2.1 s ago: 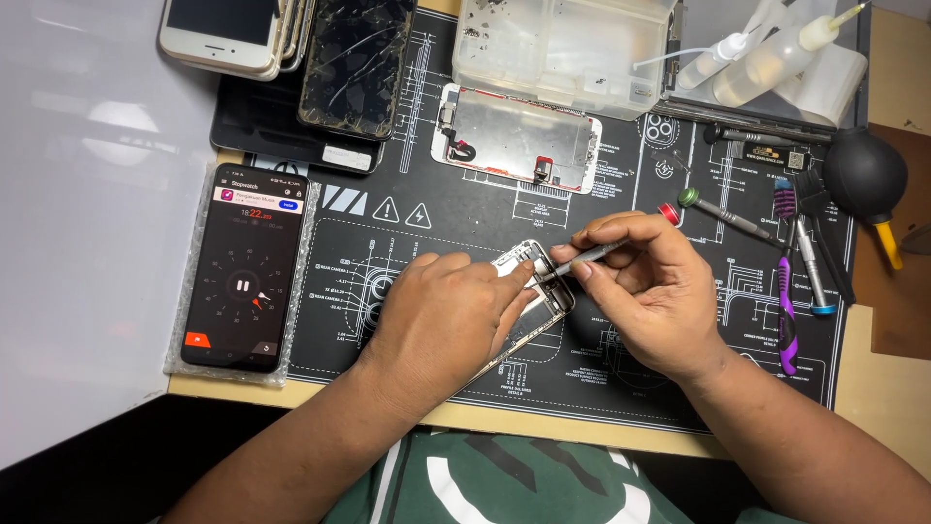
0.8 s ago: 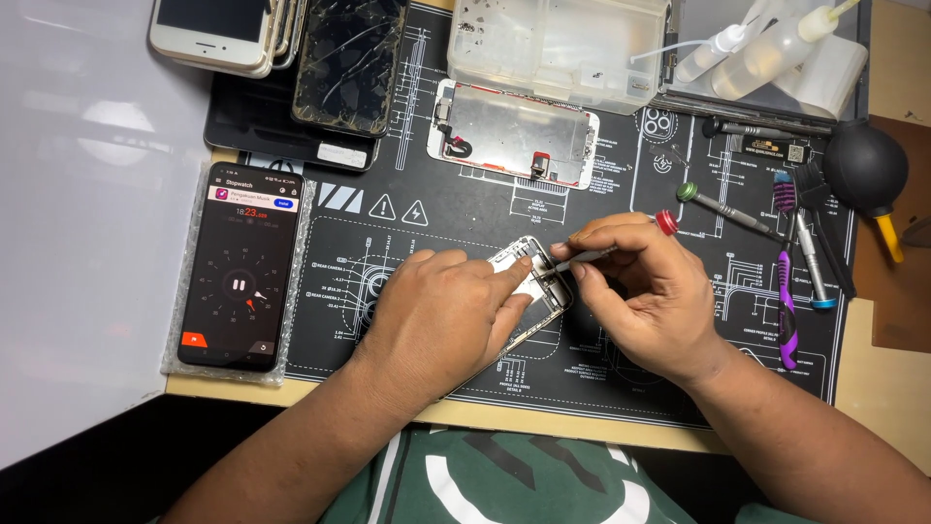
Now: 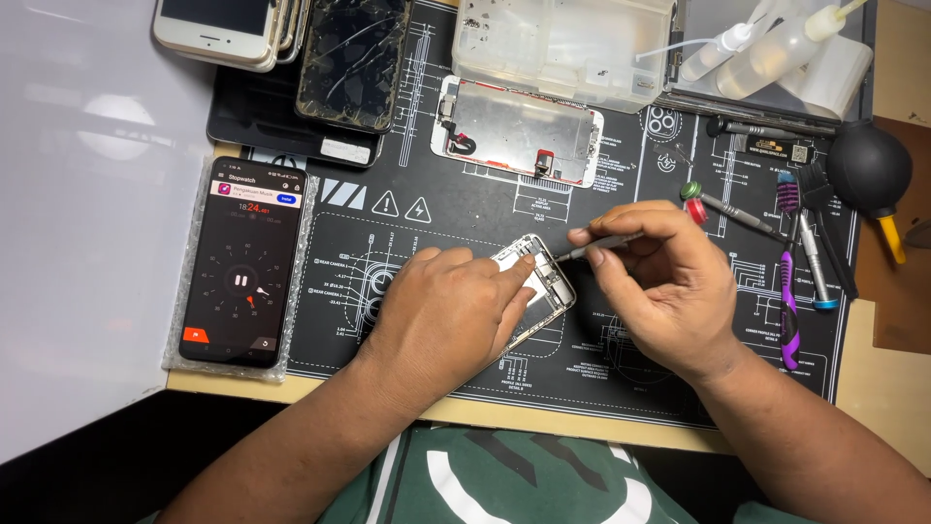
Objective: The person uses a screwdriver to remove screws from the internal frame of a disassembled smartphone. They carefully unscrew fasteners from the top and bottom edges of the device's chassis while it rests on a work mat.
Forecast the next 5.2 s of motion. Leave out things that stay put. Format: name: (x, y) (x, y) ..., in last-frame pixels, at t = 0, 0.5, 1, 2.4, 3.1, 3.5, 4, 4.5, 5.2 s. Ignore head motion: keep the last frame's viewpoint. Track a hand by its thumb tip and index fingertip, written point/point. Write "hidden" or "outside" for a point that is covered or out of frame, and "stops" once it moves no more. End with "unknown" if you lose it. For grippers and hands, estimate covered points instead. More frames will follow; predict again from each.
right hand: (596, 254)/(607, 233) (585, 250)/(595, 231) (585, 250)/(591, 232) (588, 253)/(590, 234) (588, 253)/(588, 234) (586, 254)/(587, 236) (584, 252)/(584, 237) (585, 256)/(585, 241) (581, 267)/(584, 247)

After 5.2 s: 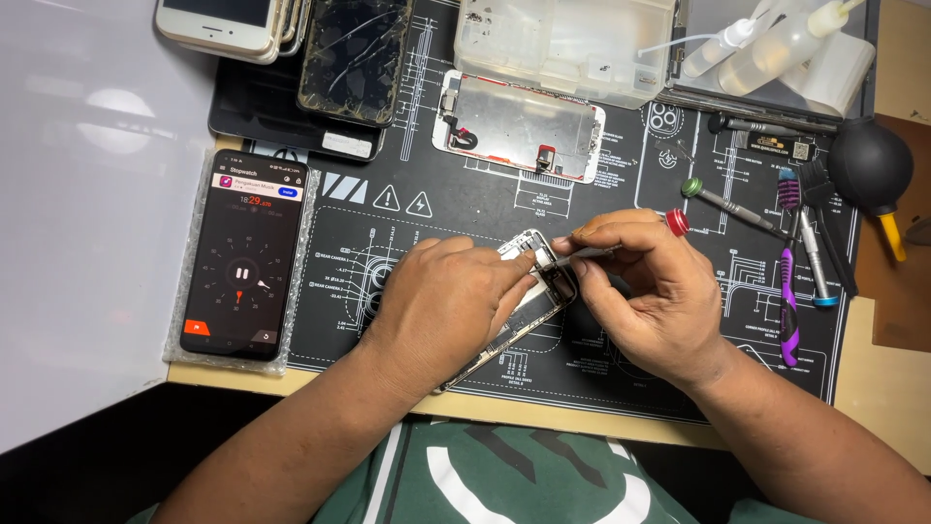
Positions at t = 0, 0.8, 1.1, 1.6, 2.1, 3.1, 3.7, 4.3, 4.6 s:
silver precision screwdriver with red cap: (612, 245) (611, 244) (612, 244) (611, 243) (622, 242) (610, 245) (579, 263) (652, 232) (642, 216)
right hand: (582, 262)/(586, 242) (578, 261)/(585, 242) (580, 261)/(588, 241) (582, 261)/(586, 241) (594, 254)/(600, 233) (583, 251)/(584, 238) (570, 281)/(544, 269) (600, 257)/(660, 167) (608, 234)/(620, 217)

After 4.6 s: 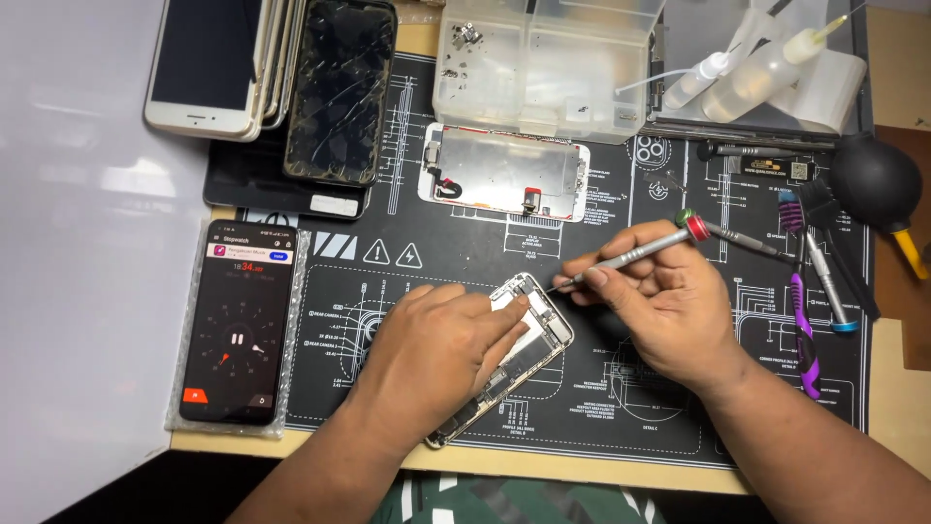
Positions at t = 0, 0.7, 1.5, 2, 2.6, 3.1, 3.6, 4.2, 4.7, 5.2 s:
silver precision screwdriver with red cap: (630, 256) (607, 280) (608, 284) (600, 301) (575, 322) (555, 309) (535, 330) (544, 316) stops
left hand: (520, 331)/(528, 306) (522, 329)/(526, 309) (523, 323)/(523, 320) (520, 325)/(518, 321) (520, 329)/(518, 323) (520, 332)/(502, 335) (520, 333)/(503, 334) (521, 331)/(529, 305) stops
right hand: (597, 276)/(608, 257) (573, 301)/(584, 285) (577, 301)/(583, 280) (559, 314)/(573, 298) (549, 323)/(555, 322) (546, 323)/(576, 250) (549, 347)/(533, 329) (553, 320)/(554, 294) (555, 309)/(558, 291) (555, 311)/(562, 296)

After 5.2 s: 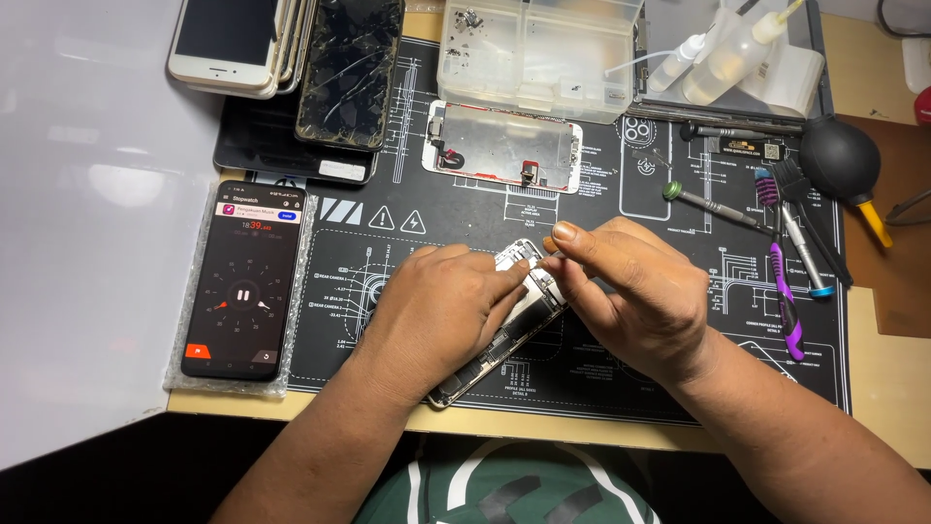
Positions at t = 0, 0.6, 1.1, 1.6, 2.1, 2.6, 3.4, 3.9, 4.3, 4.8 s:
silver precision screwdriver with red cap: (553, 253) (553, 255) (565, 260) (633, 182) (558, 132) (549, 134) (616, 243) (605, 261) (617, 257) (618, 257)
left hand: (523, 293)/(528, 268) (522, 290)/(527, 269) (524, 293)/(517, 281) (518, 286)/(513, 289) (512, 288)/(512, 289) (510, 286)/(511, 285) (505, 276)/(502, 249) (503, 273)/(506, 268) stops
right hand: (556, 256)/(565, 231) (557, 260)/(566, 234) (552, 280)/(613, 184) (576, 196)/(574, 186) (525, 143)/(518, 137) (517, 147)/(510, 142) (567, 253)/(560, 242) (563, 272)/(555, 257) (577, 263)/(567, 251) (576, 267)/(568, 255)

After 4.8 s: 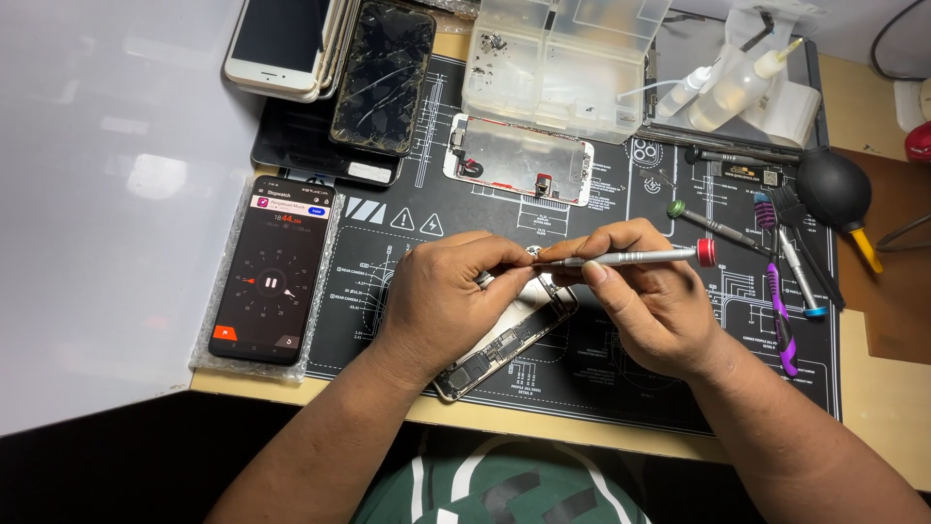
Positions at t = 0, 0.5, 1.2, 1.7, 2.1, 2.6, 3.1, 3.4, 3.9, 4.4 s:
silver precision screwdriver with red cap: (628, 258) (627, 259) (630, 257) (631, 258) (632, 261) (635, 260) (632, 260) (633, 260) (613, 255) (597, 250)
left hand: (522, 267)/(529, 267) (522, 265)/(528, 265) (523, 268)/(529, 265) (523, 264)/(535, 262) (526, 266)/(535, 265) (525, 263)/(534, 260) (525, 263)/(534, 260) (528, 269)/(533, 260) (506, 270)/(513, 272) (513, 284)/(524, 284)
right hand: (589, 265)/(582, 255) (595, 266)/(585, 253) (596, 267)/(586, 254) (594, 268)/(584, 255) (595, 269)/(586, 255) (593, 267)/(583, 255) (595, 268)/(586, 254) (595, 270)/(586, 256) (582, 267)/(578, 254) (567, 258)/(563, 249)

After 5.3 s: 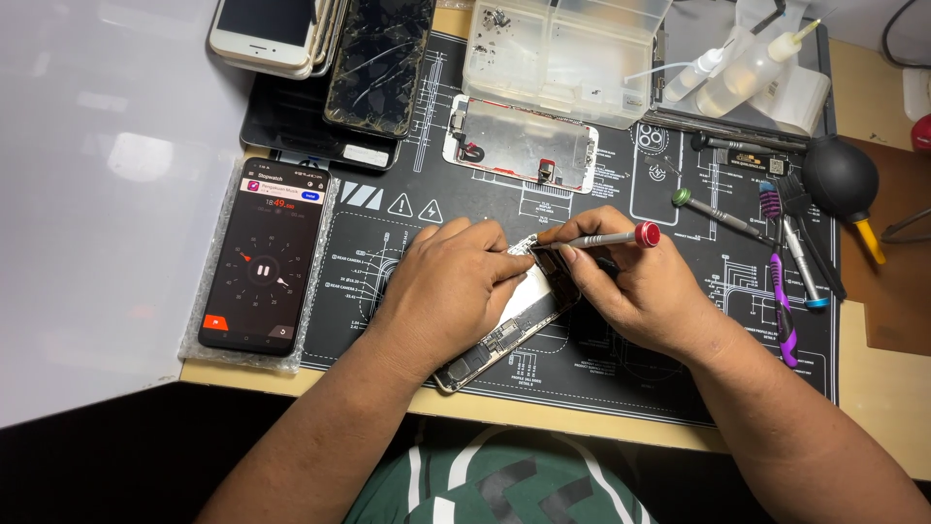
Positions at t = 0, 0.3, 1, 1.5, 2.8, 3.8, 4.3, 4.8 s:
silver precision screwdriver with red cap: (596, 240) (600, 246) (601, 263) (600, 265) (603, 280) (603, 285) (608, 300) (610, 300)
right hand: (569, 247)/(561, 236) (570, 249)/(561, 236) (571, 262)/(556, 252) (568, 265)/(554, 252) (579, 276)/(555, 276) (579, 281)/(559, 281) (580, 298)/(559, 309) (583, 300)/(558, 307)

